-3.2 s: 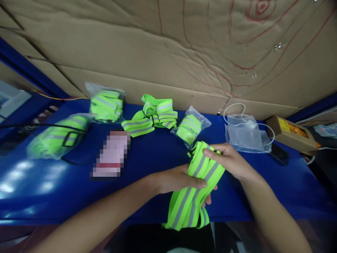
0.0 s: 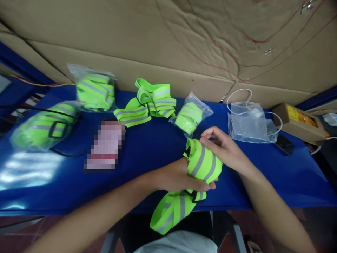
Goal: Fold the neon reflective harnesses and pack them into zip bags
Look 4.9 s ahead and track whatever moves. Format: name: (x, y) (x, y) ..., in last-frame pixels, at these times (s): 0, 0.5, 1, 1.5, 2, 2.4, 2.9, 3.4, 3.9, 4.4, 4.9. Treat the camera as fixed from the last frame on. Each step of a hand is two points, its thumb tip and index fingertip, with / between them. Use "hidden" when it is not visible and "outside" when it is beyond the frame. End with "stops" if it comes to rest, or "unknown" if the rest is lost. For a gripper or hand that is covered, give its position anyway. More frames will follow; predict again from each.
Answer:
neon reflective harness: (196, 172) (192, 170) (196, 158) (198, 177) (179, 130) (179, 130) (181, 134) (177, 128) (175, 132) (179, 137) (180, 134)
left hand: (215, 192)/(218, 183) (210, 177)/(208, 169) (210, 163)/(200, 135) (210, 178)/(207, 166) (181, 127)/(175, 121) (182, 129)/(174, 119) (180, 128)/(172, 116) (172, 124)/(166, 115) (176, 124)/(177, 121) (180, 130)/(181, 126) (180, 130)/(176, 121)
right hand: (200, 139)/(201, 139) (190, 156)/(187, 136) (200, 140)/(202, 147) (197, 158)/(196, 156) (196, 150)/(198, 144) (187, 151)/(193, 145) (187, 155)/(194, 144) (189, 156)/(193, 156) (209, 169)/(198, 156) (193, 165)/(198, 149) (200, 152)/(197, 156)

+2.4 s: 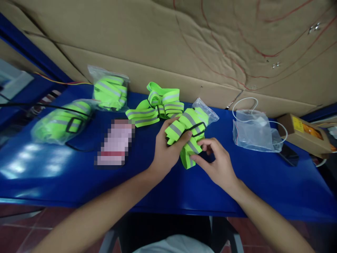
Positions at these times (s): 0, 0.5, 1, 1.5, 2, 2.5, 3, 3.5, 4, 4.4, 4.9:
neon reflective harness: (187, 134) (189, 137) (185, 132) (185, 135) (188, 140) (188, 137) (189, 141) (192, 149) (195, 142) (193, 136) (192, 146)
left hand: (191, 132)/(183, 123) (189, 132)/(182, 120) (182, 128)/(176, 118) (185, 128)/(186, 124) (190, 133)/(190, 129) (189, 133)/(185, 124) (190, 137)/(194, 133) (190, 144)/(194, 143) (185, 138)/(185, 133) (187, 133)/(187, 126) (185, 140)/(188, 130)
right hand: (193, 154)/(200, 148) (193, 158)/(201, 147) (195, 159)/(199, 160) (217, 173)/(206, 159) (200, 168)/(206, 152) (206, 156)/(203, 159) (207, 153)/(202, 140) (200, 166)/(209, 164) (223, 149)/(229, 147) (227, 141)/(230, 132) (224, 165)/(223, 174)

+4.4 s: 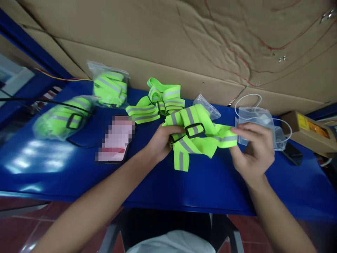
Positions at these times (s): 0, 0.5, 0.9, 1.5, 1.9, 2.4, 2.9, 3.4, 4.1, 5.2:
neon reflective harness: (194, 133) (192, 144) (192, 136) (187, 128) (187, 128) (194, 132) (190, 127) (185, 127) (184, 129) (170, 120)
left hand: (187, 130)/(188, 123) (185, 137)/(188, 127) (183, 131)/(186, 122) (183, 125)/(180, 116) (186, 126)/(184, 122) (191, 130)/(184, 120) (186, 124)/(181, 114) (183, 122)/(180, 110) (182, 124)/(181, 117) (169, 114)/(167, 110)
right hand: (229, 138)/(232, 129) (225, 163)/(224, 172) (223, 149)/(227, 146) (214, 147)/(218, 143) (201, 156)/(203, 144) (212, 144)/(216, 148) (210, 143)/(209, 139) (226, 140)/(230, 128) (205, 153)/(204, 150) (194, 164)/(195, 167)

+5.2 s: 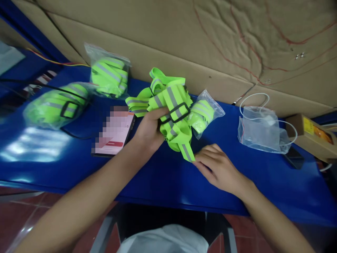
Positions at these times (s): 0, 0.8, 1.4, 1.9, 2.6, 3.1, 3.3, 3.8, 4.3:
neon reflective harness: (174, 115) (176, 113) (173, 112) (185, 124) (201, 158) (213, 156) (214, 160) (206, 162) (203, 158)
left hand: (173, 108)/(171, 104) (176, 106)/(172, 100) (174, 107)/(172, 102) (186, 115)/(184, 107) (211, 159)/(203, 128) (221, 177)/(217, 165) (221, 191)/(222, 175) (215, 189)/(216, 177) (213, 196)/(221, 174)
right hand: (196, 163)/(196, 165) (222, 138)/(227, 134) (212, 159)/(201, 163) (212, 150)/(207, 139) (206, 155)/(205, 142) (215, 149)/(216, 136) (222, 145)/(222, 148) (210, 145)/(211, 132) (197, 167)/(200, 136)

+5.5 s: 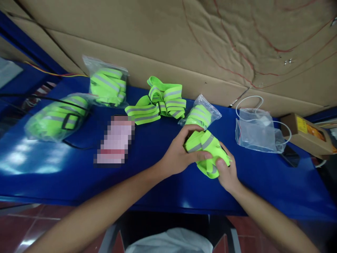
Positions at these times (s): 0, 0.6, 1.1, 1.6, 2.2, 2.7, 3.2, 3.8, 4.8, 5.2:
neon reflective harness: (207, 151) (204, 150) (203, 148) (202, 149) (196, 144) (193, 141) (165, 119) (196, 164) (191, 152) (193, 151)
clear zip bag: (257, 130) (257, 130) (257, 130) (257, 130) (257, 130) (255, 127) (215, 128) (208, 119) (211, 120) (202, 118)
clear zip bag: hidden hidden hidden hidden hidden (262, 133) (214, 123) (224, 121) stops
left hand: (214, 156)/(203, 131) (207, 145)/(200, 130) (195, 134)/(197, 135) (200, 138)/(194, 131) (205, 134)/(195, 127) (203, 123)/(193, 121) (160, 95)/(170, 107) (212, 170)/(201, 134) (206, 154)/(186, 138) (206, 159)/(184, 134)
right hand: (212, 157)/(208, 142) (201, 160)/(208, 135) (201, 157)/(213, 138) (199, 158)/(204, 143) (195, 163)/(212, 128) (255, 131)/(252, 124) (222, 147)/(225, 141) (211, 148)/(208, 146) (210, 156)/(204, 153) (218, 149)/(218, 134)

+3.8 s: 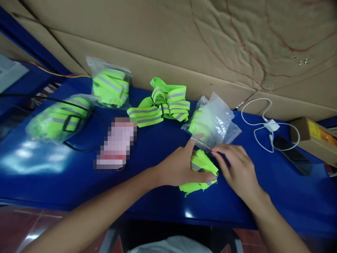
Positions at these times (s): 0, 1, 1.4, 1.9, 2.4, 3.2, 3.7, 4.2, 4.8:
neon reflective harness: (200, 172) (195, 159) (198, 158) (195, 153) (199, 152) (203, 151) (205, 144) (204, 145) (200, 138)
clear zip bag: (213, 123) (217, 125) (208, 124) (213, 127) (213, 121) (199, 115) (191, 110) (189, 121) (196, 135)
left hand: (217, 180)/(205, 139) (211, 162)/(190, 143) (212, 168)/(188, 139) (206, 159)/(187, 134) (198, 143)/(190, 135) (211, 152)/(200, 134) (216, 155)/(206, 132) (219, 161)/(216, 150) (220, 163)/(217, 158)
right hand: (216, 155)/(212, 153) (216, 164)/(209, 160) (225, 157)/(225, 140) (210, 158)/(194, 152) (197, 169)/(192, 152) (206, 165)/(203, 151) (211, 163)/(218, 147) (213, 161)/(218, 146) (212, 152)/(223, 138)

